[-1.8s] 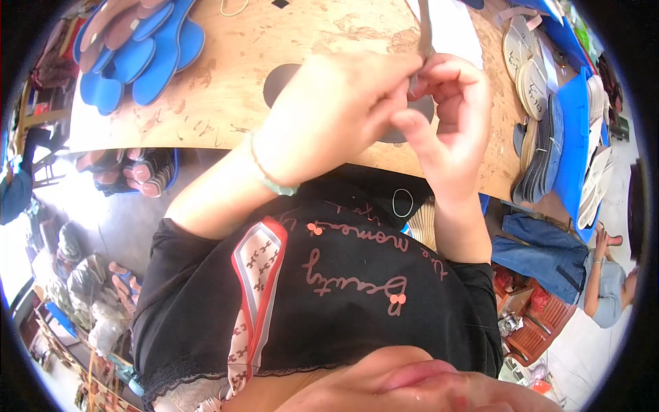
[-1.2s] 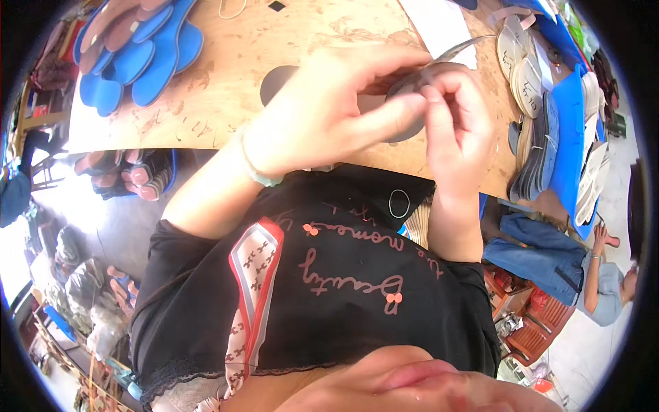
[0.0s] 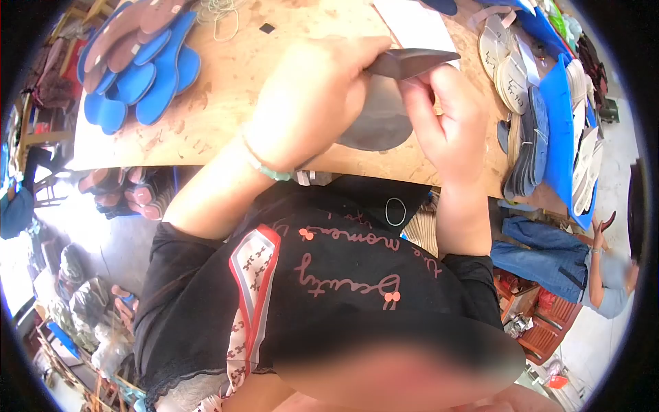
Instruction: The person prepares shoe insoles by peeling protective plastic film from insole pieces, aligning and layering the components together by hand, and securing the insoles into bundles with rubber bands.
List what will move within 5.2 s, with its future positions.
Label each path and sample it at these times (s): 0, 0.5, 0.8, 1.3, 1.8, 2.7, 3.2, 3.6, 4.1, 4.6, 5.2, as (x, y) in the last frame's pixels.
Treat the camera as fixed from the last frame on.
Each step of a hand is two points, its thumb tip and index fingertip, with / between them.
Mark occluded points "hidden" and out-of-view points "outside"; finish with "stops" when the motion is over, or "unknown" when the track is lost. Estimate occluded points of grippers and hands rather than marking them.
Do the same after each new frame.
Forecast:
dark grey insole: (383, 74) (394, 82) (365, 78) outside (206, 6) (401, 87) (346, 158) (349, 151) (306, 124) stops
dark grey insole: (371, 129) (371, 129) (371, 129) (371, 129) (371, 129) (371, 129) (371, 129) (355, 104) (373, 73) (407, 113) (385, 97)
clear plastic film: (396, 91) (406, 67) (411, 86) (483, 49) (481, 232) hidden hidden hidden hidden hidden hidden
left hand: (360, 67)/(392, 42) (383, 51)/(414, 21) (356, 33)/(374, 13) outside outside (312, 113)/(328, 85) (282, 117)/(271, 100) (294, 91)/(287, 75) (268, 64)/(278, 55) (340, 196)/(338, 180) (363, 109)/(379, 63)
right hand: (405, 77)/(412, 82) (417, 72)/(428, 83) (457, 59)/(448, 77) (552, 110)/(546, 104) (469, 257)/(468, 258) (478, 82)/(477, 64) (395, 173)/(407, 147) (395, 170)/(407, 152) (420, 150)/(454, 128) (426, 99)/(427, 77) (392, 117)/(414, 102)

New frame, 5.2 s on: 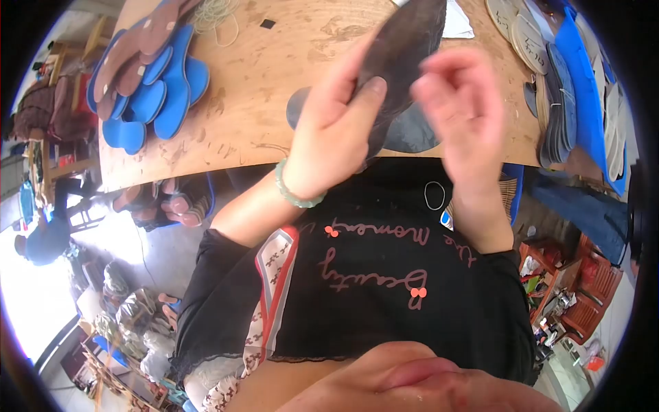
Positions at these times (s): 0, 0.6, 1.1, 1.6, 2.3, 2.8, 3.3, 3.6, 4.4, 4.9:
dark grey insole: (396, 67) (399, 59) (420, 59) (439, 55) (442, 61) (439, 80) (427, 87) (423, 87) (419, 93) (410, 107)
left hand: (378, 85)/(385, 34) (384, 120)/(392, 46) (386, 130)/(389, 62) (393, 147)/(402, 61) (418, 130)/(426, 58) (421, 59)/(452, 74) (409, 57)/(452, 100) (397, 59)/(440, 98) (405, 58)/(428, 52) (394, 55)/(429, 52)
right hand: (409, 88)/(430, 68) (390, 87)/(386, 85) (395, 103)/(401, 103) (414, 107)/(421, 101) (407, 118)/(421, 105) (405, 134)/(417, 135) (400, 118)/(409, 121) (403, 113)/(405, 120) (404, 133)/(403, 128) (407, 126)/(412, 117)

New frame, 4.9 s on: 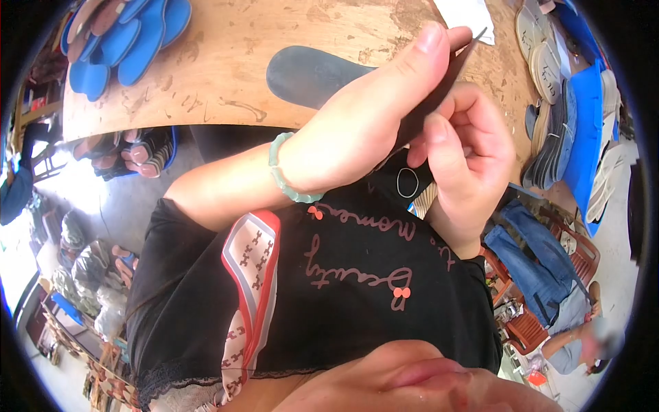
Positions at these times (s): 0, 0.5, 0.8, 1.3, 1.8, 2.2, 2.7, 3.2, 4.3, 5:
dark grey insole: (430, 103) (450, 90) (427, 81) (452, 94) (415, 116) (423, 71) (366, 59) outside hidden outside
clear plastic film: hidden hidden (446, 92) (443, 110) (436, 135) (456, 69) (475, 72) hidden (537, 269) (418, 194)
left hand: (436, 38)/(465, 47) (433, 89)/(436, 85) (407, 65)/(413, 67) (417, 80)/(420, 83) (426, 97)/(421, 91) (467, 70)/(459, 38) outside (472, 35)/(507, 20) unknown
right hand: (419, 123)/(428, 114) (442, 109)/(451, 109) (458, 105)/(464, 108) (458, 103)/(457, 104) (455, 102)/(459, 136) (451, 102)/(466, 118) (490, 104)/(511, 110) (498, 52)/(499, 8) (511, 286)/(508, 288) (437, 196)/(434, 197)

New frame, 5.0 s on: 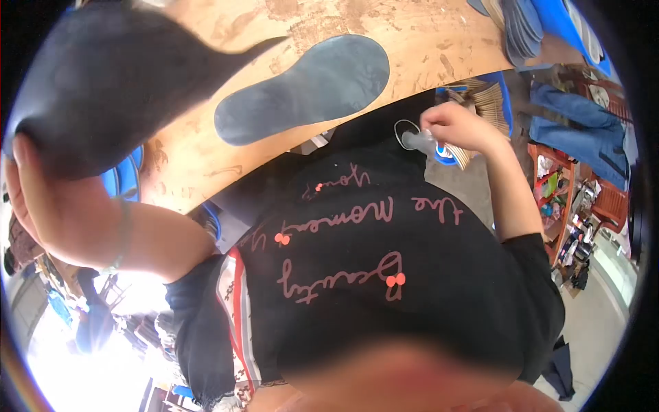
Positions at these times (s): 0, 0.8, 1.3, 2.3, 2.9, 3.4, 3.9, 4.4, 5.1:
dark grey insole: (129, 88) (113, 150) (201, 31) (264, 32) stops
bundle of beige insoles: outside outside outside outside outside hidden (221, 26) (191, 91) (218, 155)
white bundle band: hidden hidden hidden hidden hidden hidden outside (215, 72) (235, 84)
right hand: (435, 132)/(434, 134) (446, 121)/(451, 119) (167, 36)/(158, 2) outside outside unknown

